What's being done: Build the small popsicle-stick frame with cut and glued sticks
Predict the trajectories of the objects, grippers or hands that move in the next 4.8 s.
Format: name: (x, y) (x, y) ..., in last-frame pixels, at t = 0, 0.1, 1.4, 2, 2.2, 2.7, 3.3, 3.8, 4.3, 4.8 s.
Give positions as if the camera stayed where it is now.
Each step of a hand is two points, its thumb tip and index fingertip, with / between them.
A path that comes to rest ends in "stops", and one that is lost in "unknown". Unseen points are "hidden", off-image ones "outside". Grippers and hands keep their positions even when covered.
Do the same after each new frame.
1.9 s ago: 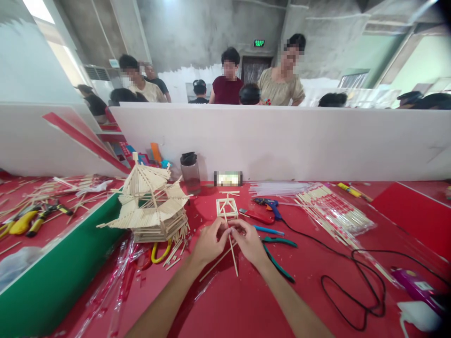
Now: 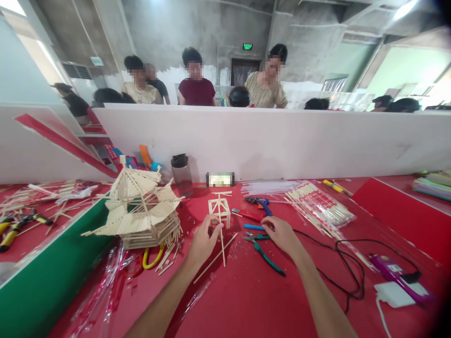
blue pen: (256, 228) (256, 228) (256, 228) (255, 226) (254, 218) (245, 217) (260, 218) (232, 223) stops
right hand: (264, 225)/(262, 225) (263, 228)/(259, 227) (259, 249)/(260, 239) (259, 226)/(257, 226) (260, 221)/(256, 218) (252, 220)/(249, 218) (256, 215)/(256, 216) (233, 223)/(231, 219) stops

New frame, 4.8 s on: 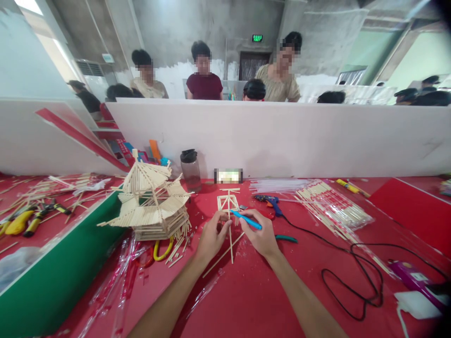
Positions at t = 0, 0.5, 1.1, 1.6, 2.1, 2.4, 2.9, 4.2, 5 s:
long wooden stick: (230, 232) (230, 232) (230, 232) (231, 241) (234, 243) (242, 243) (243, 248) (242, 245) (238, 254)
blue pen: (247, 220) (245, 220) (286, 222) (305, 243) stops
green-handled cutting pliers: (280, 241) (280, 241) (280, 241) (280, 241) (280, 241) (285, 250) (287, 239) (282, 235) (275, 246)
left hand: (229, 221)/(229, 221) (229, 222)/(230, 221) (229, 222)/(228, 221) (234, 228)/(234, 223) (236, 228)/(236, 222) (245, 232)/(242, 221) (246, 236)/(243, 214) (247, 238)/(246, 218) (250, 244)/(253, 222)
right hand: (243, 221)/(240, 217) (242, 220)/(240, 217) (280, 226)/(274, 222) (292, 222)/(286, 222) (274, 259)/(276, 236) (273, 251)/(274, 243) (274, 240)/(267, 231) (271, 239)/(262, 230) (266, 245)/(257, 237)

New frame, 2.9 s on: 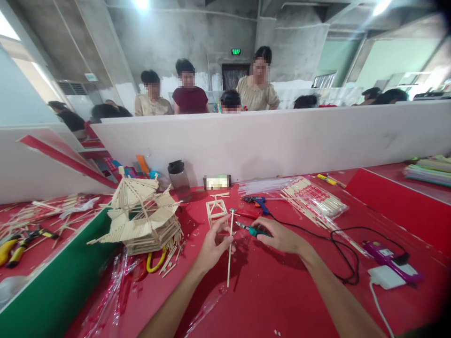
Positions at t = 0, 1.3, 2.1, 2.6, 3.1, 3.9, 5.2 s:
long wooden stick: (230, 249) (230, 246) (225, 255) (219, 264) (221, 259) (223, 259) (211, 277)
green-handled cutting pliers: (256, 232) (255, 230) (249, 240) (244, 245) (244, 242) (246, 241) (266, 259)
left hand: (232, 237)/(230, 217) (233, 239)/(233, 221) (236, 244)/(238, 224) (233, 244)/(237, 225) (232, 244)/(235, 224) (235, 244)/(237, 228) (226, 259)/(242, 250)
right hand: (258, 237)/(252, 230) (256, 238)/(248, 230) (251, 243)/(243, 237) (241, 245)/(238, 239) (241, 244)/(239, 243) (245, 245)/(240, 237) (260, 256)/(261, 243)

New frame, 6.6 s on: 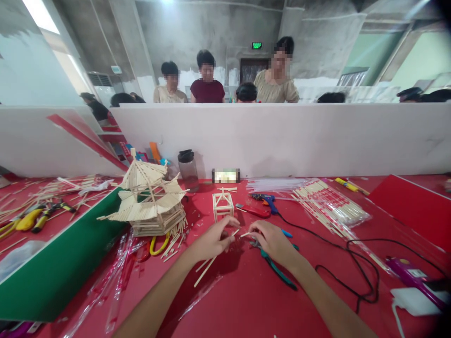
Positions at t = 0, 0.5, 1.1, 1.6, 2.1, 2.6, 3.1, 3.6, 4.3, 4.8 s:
long wooden stick: (214, 259) (216, 249) (215, 263) stops
short wooden stick piece: (246, 235) (244, 237) (238, 228) (227, 196) (224, 197) (222, 196) (225, 195) (222, 197) stops
left hand: (235, 240)/(240, 230) (234, 228)/(234, 228) (237, 231)/(239, 234) (214, 199)/(213, 196) (221, 203)/(219, 193) stops
right hand: (252, 233)/(250, 235) (249, 236)/(244, 238) (243, 227)/(240, 226) (227, 200)/(232, 195) (225, 200)/(228, 198) (225, 200)/(227, 201) (231, 195)/(233, 195) (223, 199)/(227, 197) stops

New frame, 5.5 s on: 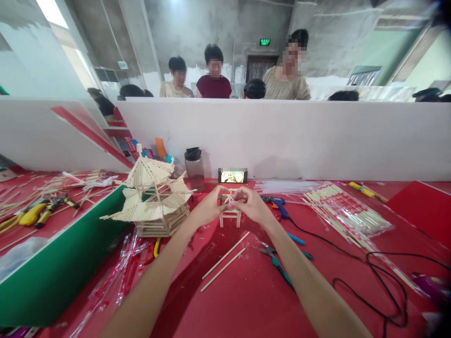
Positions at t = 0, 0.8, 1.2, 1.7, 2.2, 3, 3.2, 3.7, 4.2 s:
short wooden stick piece: (230, 198) (232, 201) (230, 201) (234, 197) (236, 198) (241, 234) (240, 234) (238, 230) (236, 228)
blue hot glue gun: (277, 204) (277, 204) (277, 204) (277, 204) (277, 204) (276, 201) (281, 194) (285, 205) (272, 224)
left hand: (234, 205)/(230, 193) (234, 206)/(230, 194) (234, 207)/(231, 194) (229, 207)/(228, 193) (238, 207)/(238, 207) (244, 238)/(244, 241) (240, 236)/(239, 242) (237, 234)/(240, 235) (234, 232)/(235, 235)
right hand: (232, 202)/(235, 199) (235, 203)/(235, 208) (231, 204)/(233, 211) (236, 198)/(236, 205) (236, 203)/(234, 205) (277, 207)/(282, 210) (283, 203)/(284, 206) (284, 215)/(284, 221) (271, 228)/(269, 229)

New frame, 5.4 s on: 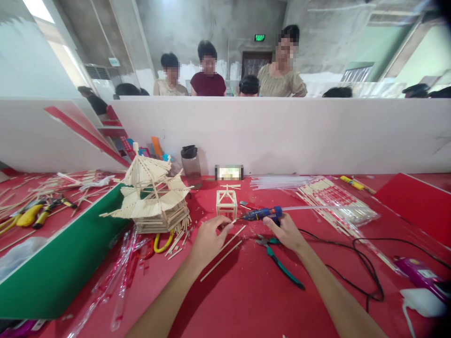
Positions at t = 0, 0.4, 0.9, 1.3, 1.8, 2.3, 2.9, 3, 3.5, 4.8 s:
short wooden stick piece: (233, 221) (233, 220) (231, 220) (227, 217) (226, 214) stops
blue hot glue gun: (266, 215) (265, 215) (264, 216) (263, 219) (264, 219) (265, 218) (265, 222) (264, 224) (259, 230) (260, 225)
left hand: (231, 225)/(233, 228) (232, 224)/(234, 226) (233, 225)/(232, 228) (228, 219)/(229, 220) (227, 218)/(228, 222) (226, 217)/(226, 224) (224, 217)/(226, 223) (225, 217)/(225, 224) (223, 216)/(223, 224) (223, 217)/(221, 227)
right hand: (265, 218)/(265, 224) (264, 218)/(266, 225) (263, 219)/(263, 225) (260, 224)/(262, 226) (262, 222)/(265, 227) (262, 221)/(265, 226) (260, 224)/(266, 228) (259, 226)/(268, 232) (255, 235)/(259, 233) (256, 229)/(264, 233)

